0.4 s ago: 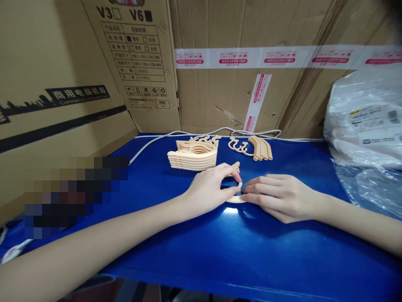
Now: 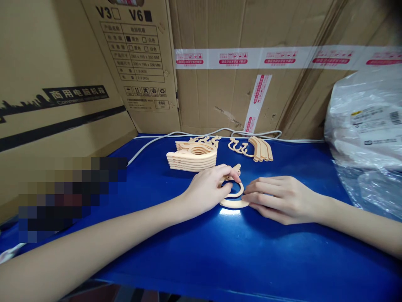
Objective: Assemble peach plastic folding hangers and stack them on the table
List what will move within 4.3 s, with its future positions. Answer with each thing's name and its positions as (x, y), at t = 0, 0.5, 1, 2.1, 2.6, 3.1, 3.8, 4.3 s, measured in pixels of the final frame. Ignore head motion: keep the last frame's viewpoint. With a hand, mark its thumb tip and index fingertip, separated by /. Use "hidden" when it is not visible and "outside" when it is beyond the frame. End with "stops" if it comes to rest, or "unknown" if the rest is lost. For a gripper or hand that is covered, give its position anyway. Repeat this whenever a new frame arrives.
peach plastic folding hanger: (236, 197) (237, 196) (243, 193) (240, 180) (237, 170) (236, 171) (233, 166) (194, 142)
left hand: (230, 184)/(240, 185) (223, 180)/(240, 184) (226, 186)/(244, 185) (246, 201)/(243, 170) (244, 193)/(238, 156) (244, 196)/(239, 155) (239, 185)/(240, 149) (196, 152)/(196, 131)
right hand: (256, 205)/(246, 204) (253, 196)/(247, 193) (252, 183)/(246, 178) (257, 169)/(254, 171) (261, 163)/(261, 173) (260, 166)/(258, 175) (286, 143)/(258, 171) (251, 198)/(236, 178)

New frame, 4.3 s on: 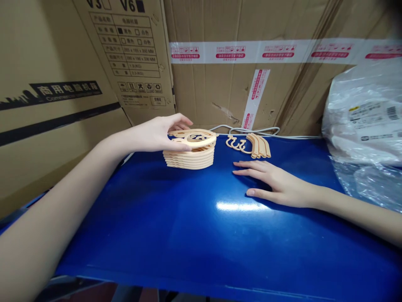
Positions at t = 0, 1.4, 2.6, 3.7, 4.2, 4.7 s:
left hand: (192, 148)/(192, 127) (192, 155)/(194, 135) (238, 196)/(238, 175) stops
right hand: (248, 195)/(233, 175) (248, 195)/(234, 175) (246, 194)/(234, 169) (249, 137)/(261, 132) (255, 138)/(261, 130) (251, 138)/(258, 132)

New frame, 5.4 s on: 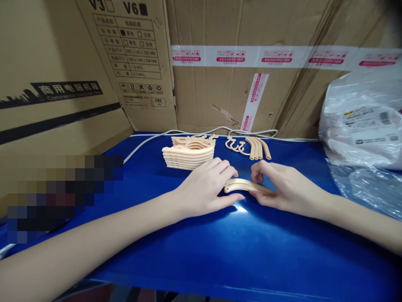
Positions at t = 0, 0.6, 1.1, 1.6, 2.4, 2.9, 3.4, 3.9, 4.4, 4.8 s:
peach curved hanger arm: (249, 188) (248, 188) (248, 187) (250, 190) (252, 193) (252, 193) (250, 191) (250, 191) (255, 198) (254, 195)
peach plastic hanger hook: (241, 152) (241, 152) (241, 152) (241, 152) (241, 152) (241, 152) (242, 149) (251, 167) (254, 163) (264, 152)
left hand: (242, 198)/(235, 182) (232, 190)/(227, 186) (234, 190)/(231, 184) (232, 188)/(230, 188) (229, 189)/(229, 188) (229, 189)/(229, 188) (228, 189)/(228, 189) (228, 189)/(228, 189) (233, 191)/(228, 192) (231, 184)/(230, 187)
right hand: (255, 191)/(258, 183) (251, 191)/(256, 185) (249, 191)/(253, 185) (250, 186)/(256, 189) (242, 137)/(241, 138) (233, 138)/(236, 139) (241, 150)/(244, 152) (258, 178)/(261, 179) (256, 173)/(260, 174) (267, 145)/(272, 160)

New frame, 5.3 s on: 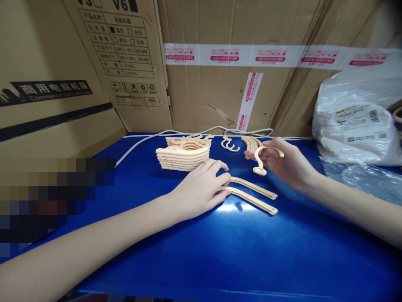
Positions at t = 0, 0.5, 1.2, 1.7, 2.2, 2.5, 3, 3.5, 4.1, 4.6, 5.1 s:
peach curved hanger arm: (246, 197) (247, 183) (203, 185) (203, 180) (212, 179) (213, 180) (214, 178) (218, 180) stops
peach plastic hanger hook: (259, 153) (260, 161) (246, 154) (246, 155) (246, 154) (246, 156) (253, 152) (252, 155) (249, 156) stops
left hand: (231, 191)/(225, 189) (238, 176)/(232, 173) (236, 189)/(220, 193) (225, 183)/(224, 181) (232, 184)/(221, 180) (233, 186)/(221, 183) (226, 181)/(223, 186) (230, 182)/(230, 182) (230, 184)/(232, 182) (231, 189)/(233, 179) (226, 183)/(231, 178)
right hand: (264, 144)/(269, 155) (264, 139)/(258, 156) (246, 157)/(243, 155) (243, 160)/(243, 156) (242, 167)/(238, 161) (243, 166)/(241, 162) (249, 161)/(252, 156) (247, 167)/(246, 157) (247, 166)/(243, 155) (245, 169)/(240, 157) (244, 169)/(239, 153)

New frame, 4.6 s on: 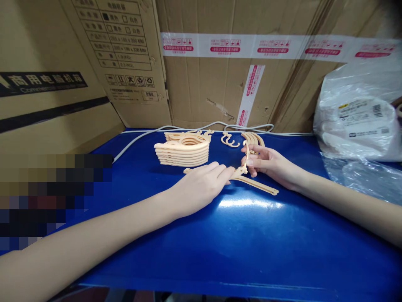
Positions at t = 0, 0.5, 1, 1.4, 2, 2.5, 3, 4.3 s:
peach curved hanger arm: (218, 176) (217, 176) (216, 176) (211, 166) (231, 209) (216, 170) (223, 172) (223, 172)
peach curved hanger arm: (252, 182) (252, 182) (252, 182) (252, 182) (256, 261) (226, 173) (235, 174) (235, 174)
peach plastic hanger hook: (247, 153) (247, 153) (246, 152) (240, 162) (243, 154) (253, 144) stops
left hand: (231, 184)/(232, 174) (226, 179)/(231, 173) (229, 183)/(229, 176) (221, 169)/(227, 165) (283, 270)/(228, 227) (224, 172)/(223, 174) (230, 175)/(224, 177) (231, 175)/(226, 175)
right hand: (245, 164)/(240, 152) (244, 164)/(239, 148) (244, 163)/(238, 143) (238, 174)/(230, 156) (241, 163)/(242, 154) (247, 156)/(251, 148) (248, 157)/(250, 153) (251, 154)/(251, 151)

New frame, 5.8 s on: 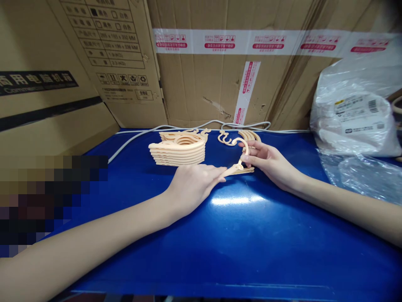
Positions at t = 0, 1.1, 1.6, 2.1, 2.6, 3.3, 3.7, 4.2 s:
peach curved hanger arm: (221, 174) (214, 176) (209, 185) (203, 188) (202, 191) (203, 189) (204, 189) (205, 185)
peach curved hanger arm: (240, 172) (227, 179) (253, 185) (246, 178) (242, 178) (239, 180) stops
peach plastic hanger hook: (245, 150) (242, 134) (231, 150) (224, 155) (229, 157) (227, 155) (226, 154) (229, 153)
left hand: (225, 179)/(227, 173) (221, 175)/(232, 161) (231, 167)/(229, 179) (226, 170)/(229, 175) (229, 172)/(233, 174) (229, 175)/(226, 178) (228, 175)/(225, 177) (224, 170)/(230, 175)
right hand: (242, 158)/(238, 146) (232, 180)/(223, 179) (243, 191)/(241, 184) (237, 183)/(236, 182) stops

